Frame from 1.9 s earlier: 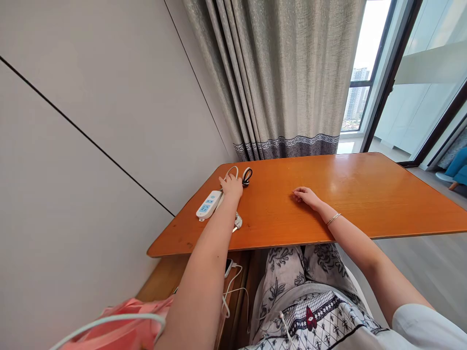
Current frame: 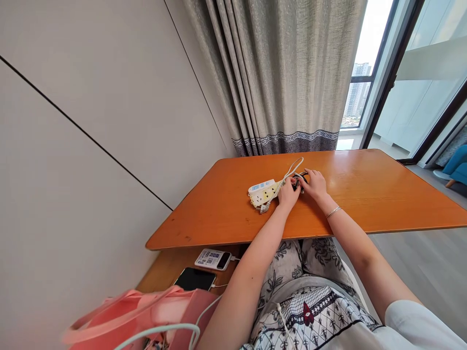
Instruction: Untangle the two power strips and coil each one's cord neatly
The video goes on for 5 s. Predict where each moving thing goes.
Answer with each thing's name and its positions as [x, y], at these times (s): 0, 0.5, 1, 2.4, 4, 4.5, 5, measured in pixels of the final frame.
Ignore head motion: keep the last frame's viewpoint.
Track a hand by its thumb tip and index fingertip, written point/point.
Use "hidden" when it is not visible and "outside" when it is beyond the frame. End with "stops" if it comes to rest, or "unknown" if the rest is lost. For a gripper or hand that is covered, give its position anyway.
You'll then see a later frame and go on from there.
white power strip with white cord: [261, 187] [261, 187] [262, 186] [264, 184] [273, 184] [279, 184] [279, 183]
left hand: [299, 186]/[295, 181] [299, 187]/[297, 182] [297, 189]/[296, 183] [306, 198]/[302, 178] [298, 187]/[298, 177] [277, 180]/[279, 178] [252, 182]/[249, 180]

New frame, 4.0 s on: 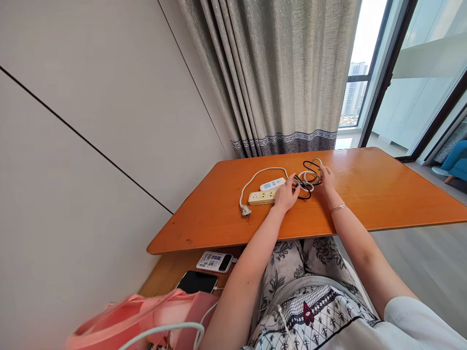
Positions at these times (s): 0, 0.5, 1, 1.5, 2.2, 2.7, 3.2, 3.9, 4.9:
yellow power strip with black cord: [263, 197] [258, 201] [264, 198] [264, 198] [255, 202] [255, 201] [254, 200] [259, 203] [281, 221]
left hand: [298, 187]/[298, 177] [276, 181]/[279, 179] [252, 183]/[249, 182] [253, 181]/[250, 181] [264, 181]/[266, 179] [264, 182]/[267, 180] [269, 179]/[271, 179] [301, 178]/[298, 173] [284, 173]/[280, 190]
right hand: [318, 166]/[320, 173] [326, 164]/[323, 170] [335, 166]/[331, 168] [330, 164]/[323, 170] [329, 166]/[326, 163] [332, 167]/[327, 163] [342, 155]/[333, 150] [305, 177]/[294, 173] [344, 174]/[341, 172]

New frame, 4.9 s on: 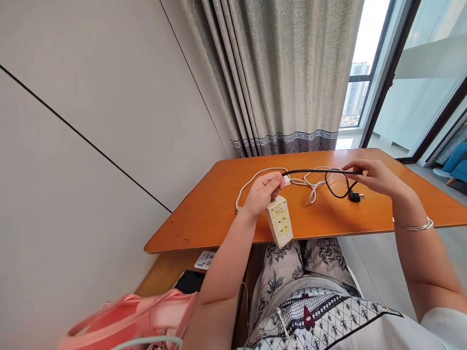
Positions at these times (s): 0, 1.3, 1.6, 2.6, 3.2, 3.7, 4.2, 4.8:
yellow power strip with black cord: [279, 222] [271, 207] [269, 207] [283, 208] [291, 211] [292, 217] [291, 215] [297, 224]
left hand: [282, 174]/[278, 190] [265, 168]/[262, 183] [255, 168]/[252, 183] [277, 160]/[277, 174] [291, 168]/[294, 177] [294, 178]/[294, 194] [287, 179]/[282, 194] [255, 169]/[257, 191]
right hand: [344, 174]/[341, 173] [406, 89]/[395, 100] [368, 160]/[369, 163] [310, 204]/[315, 182] [301, 218]/[294, 210] [298, 188]/[293, 176] [308, 176]/[299, 168] [326, 185]/[320, 176]

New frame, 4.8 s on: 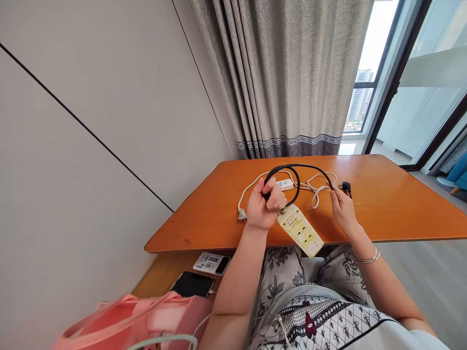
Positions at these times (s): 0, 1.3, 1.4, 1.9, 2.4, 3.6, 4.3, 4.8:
left hand: [261, 172]/[262, 195] [289, 193]/[292, 207] [288, 194]/[291, 208] [290, 194]/[294, 208] [294, 192]/[291, 208] [294, 189]/[292, 208] [287, 186]/[293, 204] [273, 178]/[273, 204]
right hand: [330, 191]/[324, 181] [302, 194]/[295, 180] [306, 191]/[296, 176] [307, 186]/[300, 186] [306, 193]/[312, 194] [304, 178]/[314, 196] [307, 188]/[308, 196] [306, 196]/[299, 192]

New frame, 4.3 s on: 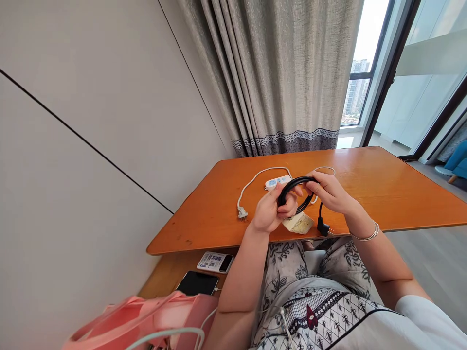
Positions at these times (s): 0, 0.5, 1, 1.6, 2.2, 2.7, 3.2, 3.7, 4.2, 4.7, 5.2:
yellow power strip with black cord: [298, 223] [296, 231] [282, 215] [297, 229] [297, 229] [294, 227] [295, 226] [300, 223] [315, 202] [313, 200] [311, 194]
left hand: [284, 181]/[292, 199] [270, 174]/[272, 200] [257, 174]/[266, 195] [290, 190]/[303, 207] [298, 183]/[308, 186] [279, 167]/[281, 189] [254, 164]/[266, 180] [257, 168]/[266, 183] [282, 177]/[282, 197] [294, 186]/[291, 203] [297, 185]/[297, 184]
right hand: [305, 182]/[306, 191] [304, 190]/[297, 187] [322, 214]/[308, 200] [291, 204]/[283, 178] [295, 174]/[295, 168] [322, 180]/[303, 174] [298, 258]/[290, 213] [308, 243]/[299, 214] [322, 201]/[325, 173] [314, 189]/[308, 185] [309, 183]/[312, 182]

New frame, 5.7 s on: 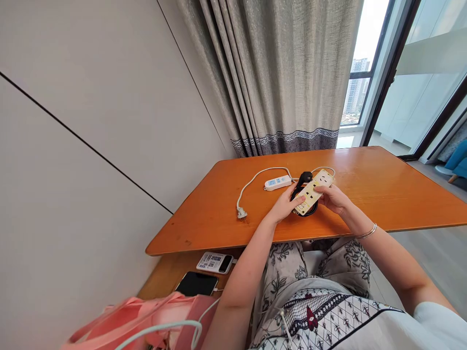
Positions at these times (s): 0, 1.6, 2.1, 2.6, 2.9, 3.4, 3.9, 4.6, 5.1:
yellow power strip with black cord: [312, 192] hidden [352, 162] stops
white power strip with white cord: [277, 183] [277, 183] [277, 183] [277, 183] [277, 183] [273, 185] [253, 190] [244, 194] [237, 198]
left hand: [308, 197]/[306, 182] [300, 200]/[301, 197] [296, 198]/[298, 196] [298, 199]/[299, 200] [298, 199]/[300, 199] [297, 190]/[302, 188] [276, 173]/[279, 173] [248, 181]/[243, 193] [230, 163]/[232, 168]

